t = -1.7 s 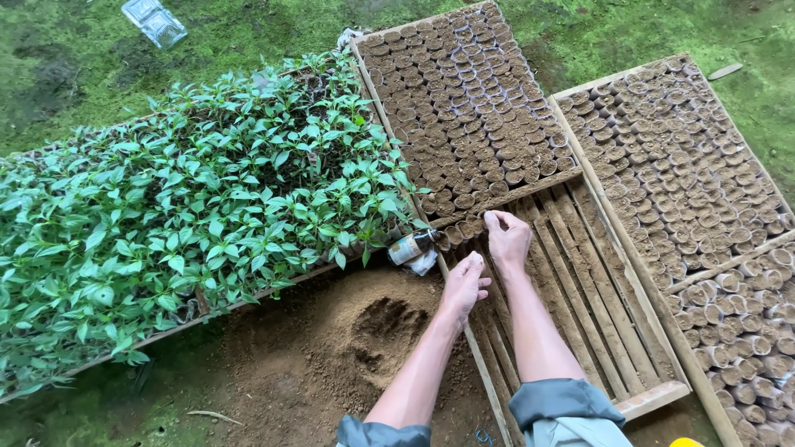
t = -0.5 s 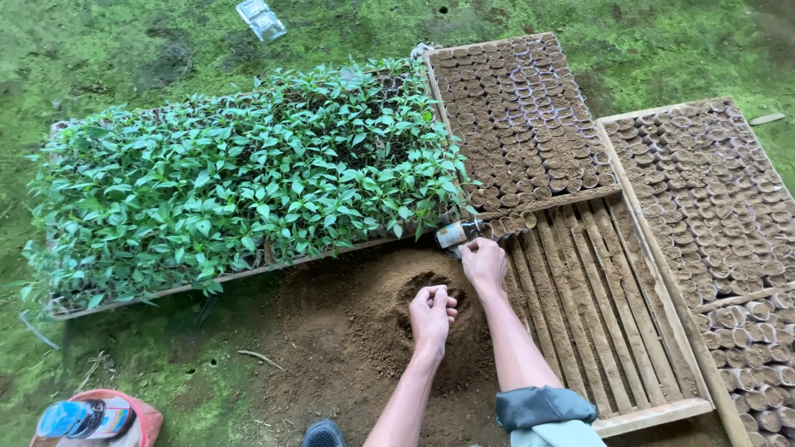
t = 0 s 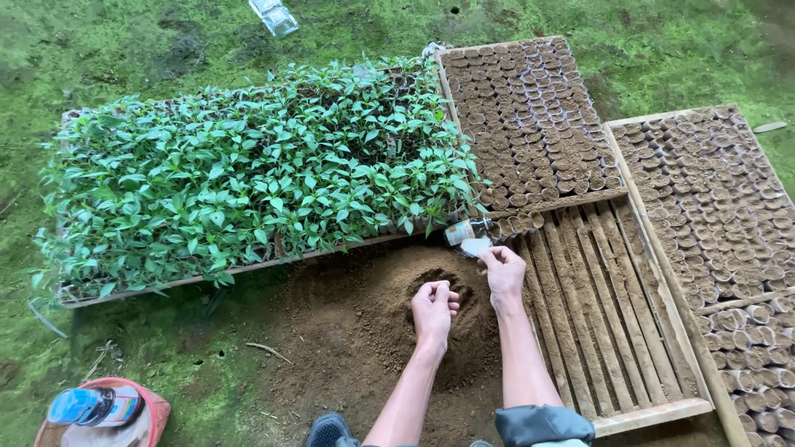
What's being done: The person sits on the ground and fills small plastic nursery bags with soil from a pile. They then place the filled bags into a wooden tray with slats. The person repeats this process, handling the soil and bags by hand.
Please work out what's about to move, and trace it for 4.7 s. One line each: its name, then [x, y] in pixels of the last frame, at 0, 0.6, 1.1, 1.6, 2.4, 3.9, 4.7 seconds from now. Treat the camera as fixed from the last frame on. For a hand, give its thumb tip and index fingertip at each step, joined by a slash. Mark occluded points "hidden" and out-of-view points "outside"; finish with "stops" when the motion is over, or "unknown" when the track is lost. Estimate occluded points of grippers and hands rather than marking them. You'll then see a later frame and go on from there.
small translucent plastic nursery bag: [476, 247] [474, 241] [475, 243] [461, 242] [430, 295] [429, 312] [422, 309]
left hand: [442, 285]/[448, 284] [455, 252]/[454, 250] [462, 238]/[463, 250] [453, 244]/[452, 248] [431, 302]/[422, 289] [423, 311]/[425, 311] [419, 316]/[418, 317]
right hand: [481, 254]/[482, 253] [479, 249]/[477, 251] [476, 248]/[473, 248] [487, 254]/[486, 253] [429, 306]/[435, 312] [425, 322]/[424, 321] [432, 316]/[432, 316]

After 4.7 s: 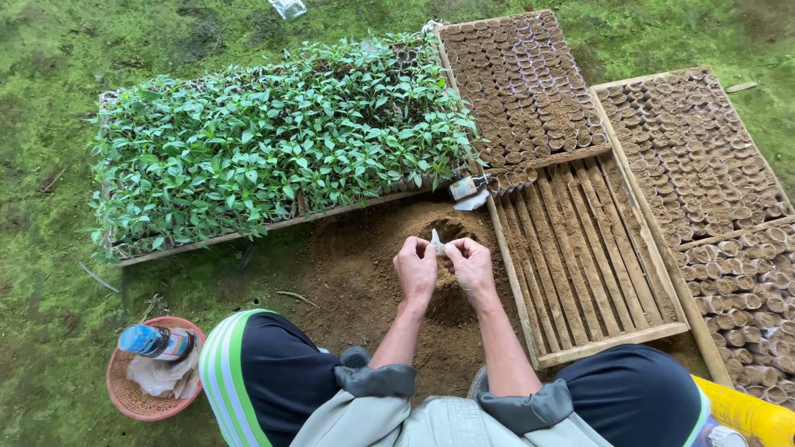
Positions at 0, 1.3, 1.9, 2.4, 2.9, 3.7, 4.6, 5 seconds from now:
small translucent plastic nursery bag: [436, 242] [426, 245] [420, 247] [430, 248] [434, 252] [437, 252] [439, 250] [431, 247]
right hand: [446, 246]/[445, 247] [441, 260]/[450, 244] [440, 256]/[442, 251] [427, 252]/[432, 252] [437, 252]/[437, 250] [448, 252]/[440, 242] [446, 260]/[442, 258] [440, 258]/[438, 255]

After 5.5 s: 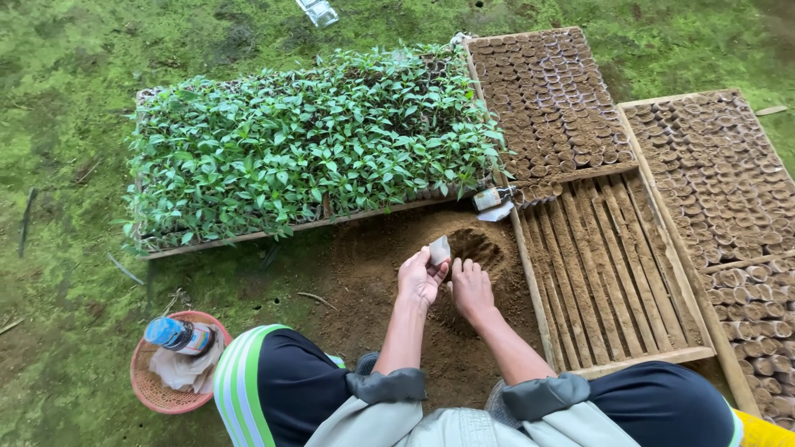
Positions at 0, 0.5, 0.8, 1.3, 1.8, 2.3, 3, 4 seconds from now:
right hand: [450, 285]/[460, 260] [461, 256]/[462, 250] [463, 239]/[462, 234] [454, 246]/[448, 239] [457, 246]/[444, 240] [457, 244]/[440, 239] [442, 252]/[442, 250] [455, 265]/[456, 259]

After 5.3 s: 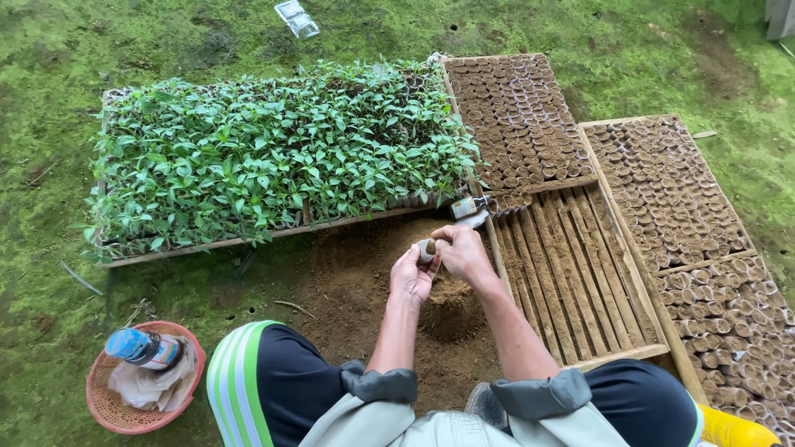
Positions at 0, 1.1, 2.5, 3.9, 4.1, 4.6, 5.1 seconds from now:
small translucent plastic nursery bag: [427, 250] [423, 251] [432, 246] [428, 243] [426, 239] [430, 235] [432, 233]
left hand: [413, 243]/[419, 244] [410, 247]/[418, 243] [421, 241]/[426, 234] [414, 240]/[424, 236] [414, 235]/[424, 232] [415, 229]/[426, 227] [418, 230]/[425, 223]
right hand: [439, 246]/[429, 240] [434, 270]/[440, 247] [445, 237]/[438, 230] [445, 255]/[448, 247] [443, 273]/[443, 259] [452, 222]/[448, 216] [444, 226]/[436, 221]

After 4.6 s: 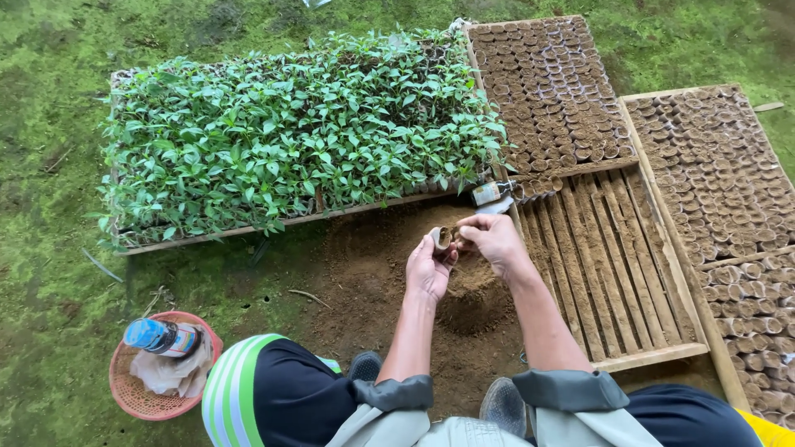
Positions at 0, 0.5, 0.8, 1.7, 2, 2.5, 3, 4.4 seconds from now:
right hand: [463, 229]/[458, 222] [455, 232]/[446, 227] [461, 232]/[449, 228] [466, 226]/[464, 230] [449, 273]/[453, 265] [466, 239]/[464, 233] [452, 234]/[444, 227] [454, 276]/[449, 276]

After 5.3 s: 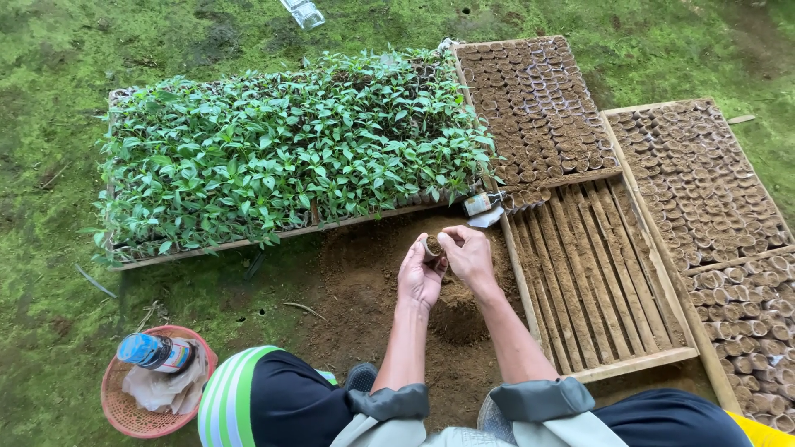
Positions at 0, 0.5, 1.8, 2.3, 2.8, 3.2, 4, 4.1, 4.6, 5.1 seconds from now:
small translucent plastic nursery bag: [432, 247] [429, 249] [430, 250] [430, 252] [434, 259] [436, 257] [534, 215] [543, 208] [543, 183] [538, 190]
left hand: [417, 242]/[422, 234] [416, 242]/[421, 235] [416, 244]/[419, 235] [418, 244]/[422, 235] [420, 244]/[426, 237] [424, 244]/[429, 235] [537, 218]/[523, 212] [550, 207]/[533, 204] [556, 190]/[536, 192] [539, 222]/[529, 220]
right hand: [438, 239]/[438, 233] [443, 237]/[445, 236] [441, 238]/[440, 241] [433, 245]/[436, 247] [438, 243]/[438, 242] [446, 244]/[446, 241] [537, 213]/[537, 209] [545, 207]/[546, 202] [541, 180]/[540, 178] [537, 187]/[537, 186]

